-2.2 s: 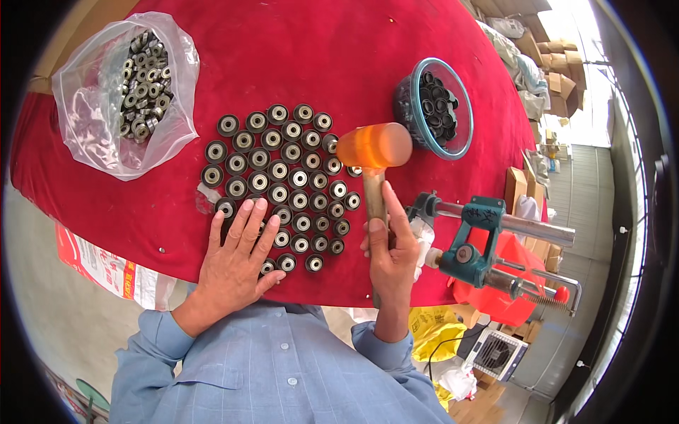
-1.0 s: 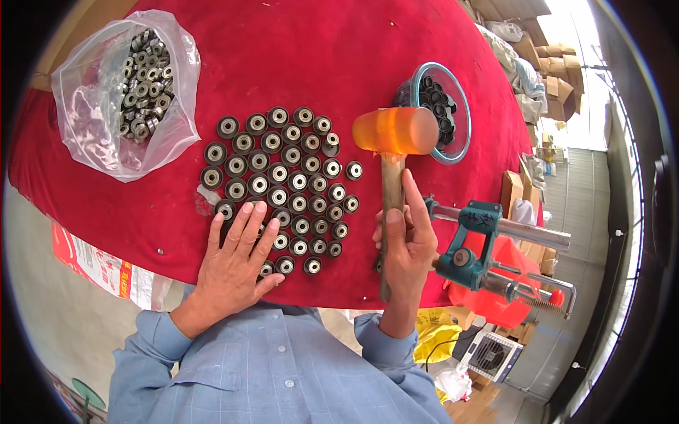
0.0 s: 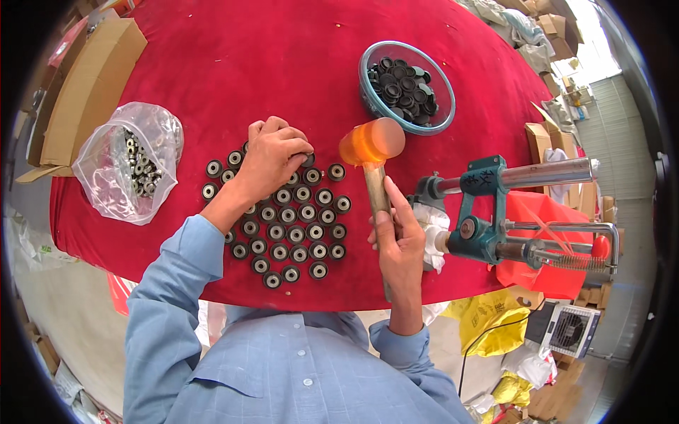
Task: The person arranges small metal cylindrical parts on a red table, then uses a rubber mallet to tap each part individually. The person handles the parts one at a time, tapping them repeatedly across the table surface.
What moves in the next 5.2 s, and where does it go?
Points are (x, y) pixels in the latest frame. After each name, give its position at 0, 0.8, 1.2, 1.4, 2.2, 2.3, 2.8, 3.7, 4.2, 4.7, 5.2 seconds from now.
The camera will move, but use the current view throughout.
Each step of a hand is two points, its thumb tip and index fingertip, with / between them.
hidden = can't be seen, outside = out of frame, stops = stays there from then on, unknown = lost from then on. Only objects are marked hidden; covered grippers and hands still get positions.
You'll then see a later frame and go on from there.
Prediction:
orange rubber mallet with wooden handle: (372, 154) (375, 159) (376, 162) (373, 164) (364, 162) (361, 162) (318, 152) (293, 112) (311, 133) (308, 162) (321, 190)
small black roller with metal bearing: (308, 160) (319, 163) (308, 145) (302, 158) (300, 160) (300, 160) (297, 164) (292, 171) stops
left hand: (301, 155)/(307, 149) (319, 169)/(326, 161) (309, 149)/(313, 136) (301, 158)/(305, 147) (286, 169)/(304, 161) (284, 170)/(303, 161) (228, 203)/(229, 178) (287, 287)/(251, 231) stops
right hand: (379, 214)/(387, 179) (380, 221)/(389, 185) (380, 222)/(390, 187) (377, 224)/(386, 188) (370, 223)/(379, 187) (367, 221)/(376, 186) (338, 210)/(335, 174) (317, 182)/(313, 141) (335, 203)/(332, 161) (337, 225)/(333, 186) (350, 245)/(348, 209)

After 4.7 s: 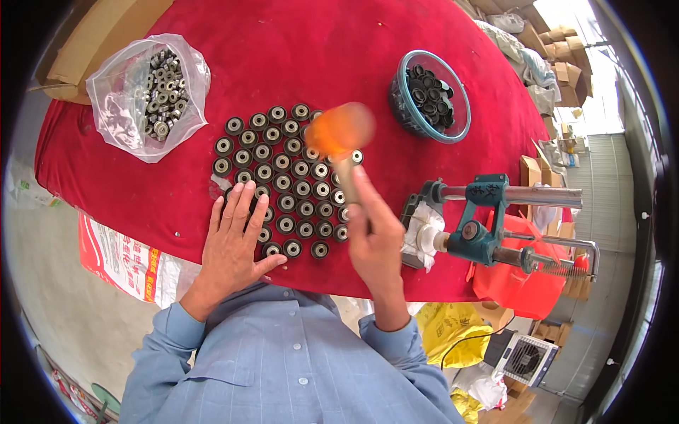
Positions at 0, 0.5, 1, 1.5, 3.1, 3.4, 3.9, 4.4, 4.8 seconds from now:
orange rubber mallet with wooden handle: (341, 140) (344, 170) (342, 194) (347, 218) (311, 260) (366, 253) (361, 232) (335, 213) (331, 222)
left hand: (281, 258)/(264, 195) (280, 259)/(266, 195) (281, 257)/(265, 195) (279, 255)/(266, 194) (269, 239)/(261, 194) (269, 240)/(269, 200) (271, 252)/(284, 229) stops
right hand: (352, 207)/(360, 168) (359, 229)/(367, 193) (356, 251)/(361, 216) (360, 273)/(368, 239) (332, 312)/(330, 282) (360, 310)/(368, 279) (362, 291)/(371, 258) (346, 271)/(352, 236) (351, 277)/(356, 245)

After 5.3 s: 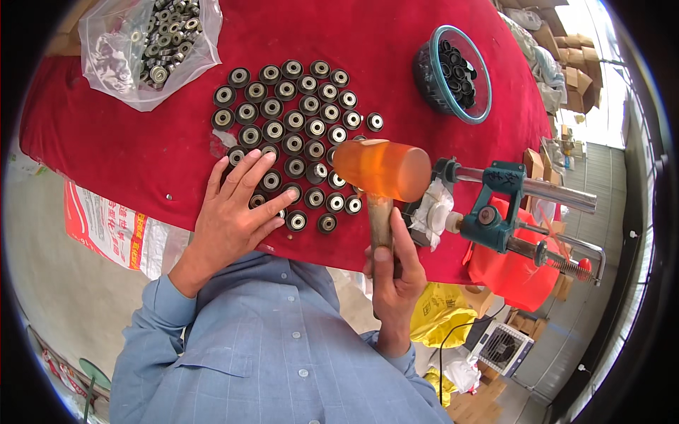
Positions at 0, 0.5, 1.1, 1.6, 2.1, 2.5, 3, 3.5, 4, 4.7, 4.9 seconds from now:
orange rubber mallet with wooden handle: (381, 182) (409, 188) (385, 185) (389, 185) (386, 168) (374, 152) (378, 142) (373, 113) (371, 76) (350, 62) (353, 53)
right hand: (377, 246)/(393, 210) (389, 254)/(407, 218) (377, 253)/(394, 216) (376, 251)/(392, 215) (378, 242)/(394, 203) (374, 224)/(388, 185) (378, 214)/(393, 175) (374, 184)/(385, 145) (370, 154)/(381, 115) (366, 123)/(374, 89) (367, 120)/(371, 84)

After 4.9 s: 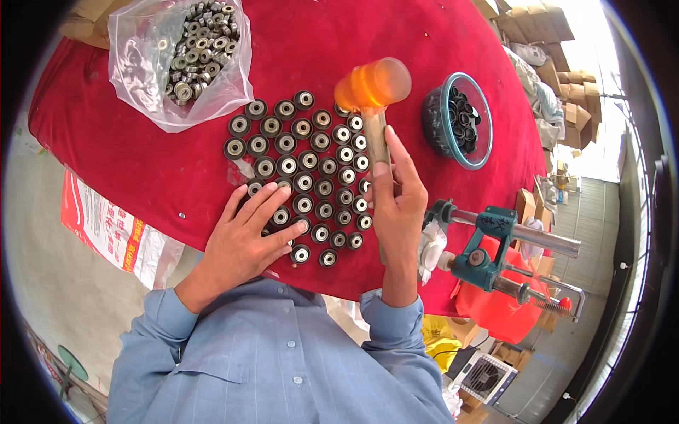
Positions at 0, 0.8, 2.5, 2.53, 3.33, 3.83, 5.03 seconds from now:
orange rubber mallet with wooden handle: (372, 99) (313, 99) (326, 190) (326, 188) (363, 237) (374, 262) (321, 249)
left hand: (282, 250)/(301, 227) (284, 248)/(302, 226) (283, 246)/(295, 213) (283, 246)/(293, 210) (287, 243)/(282, 190) (285, 247)/(280, 193) (264, 245)/(256, 219)
right hand: (378, 165)/(386, 130) (332, 169)/(336, 132) (346, 247)/(355, 211) (342, 245)/(350, 210) (362, 293)/(372, 264) (362, 305)/(381, 272) (326, 290)/(332, 265)

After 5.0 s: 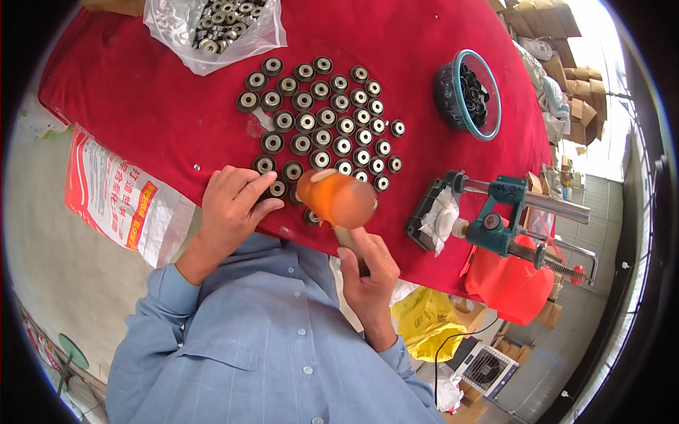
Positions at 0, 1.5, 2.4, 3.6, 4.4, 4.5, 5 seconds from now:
orange rubber mallet with wooden handle: (338, 206) (338, 156) (375, 157) (356, 131) (340, 106) (364, 96) (345, 70)
clear plastic bag of metal bearings: (215, 25) (215, 25) (215, 25) (215, 25) (215, 25) (215, 25) (212, 4)
small black roller with metal bearing: (277, 189) (277, 189) (277, 189) hidden hidden (253, 177) (237, 159)
small black roller with metal bearing: (264, 165) (264, 165) (242, 191) (248, 176) stops
left hand: (279, 206)/(273, 175) (260, 210)/(238, 160) (259, 196)/(244, 160) (211, 209)/(212, 195) (253, 194)/(246, 135) (259, 188)/(254, 129) (240, 67)/(244, 41)
right hand: (342, 251)/(350, 221) (340, 213)/(349, 176) (370, 206)/(387, 175) (360, 180)/(372, 147) (347, 157)/(357, 115) (363, 154)/(379, 115) (349, 120)/(361, 79)

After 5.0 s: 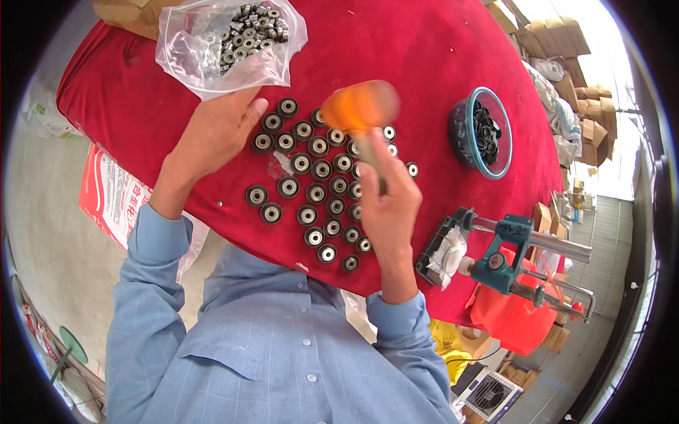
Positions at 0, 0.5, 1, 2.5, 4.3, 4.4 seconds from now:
orange rubber mallet with wooden handle: (361, 117) (369, 108) (320, 98) (279, 134) (284, 135) (275, 142)
clear plastic bag of metal bearings: (231, 46) (226, 33) (222, 37) stops
left hand: (260, 107)/(264, 79) (242, 60)/(253, 26) (229, 68)/(248, 35) (227, 67)/(249, 34) (227, 73)/(247, 38) (227, 73)/(246, 38)
right hand: (364, 165)/(376, 127) (376, 151)/(386, 118) (337, 146)/(341, 107) (302, 184)/(297, 141) (304, 188)/(300, 142) (298, 191)/(291, 144)

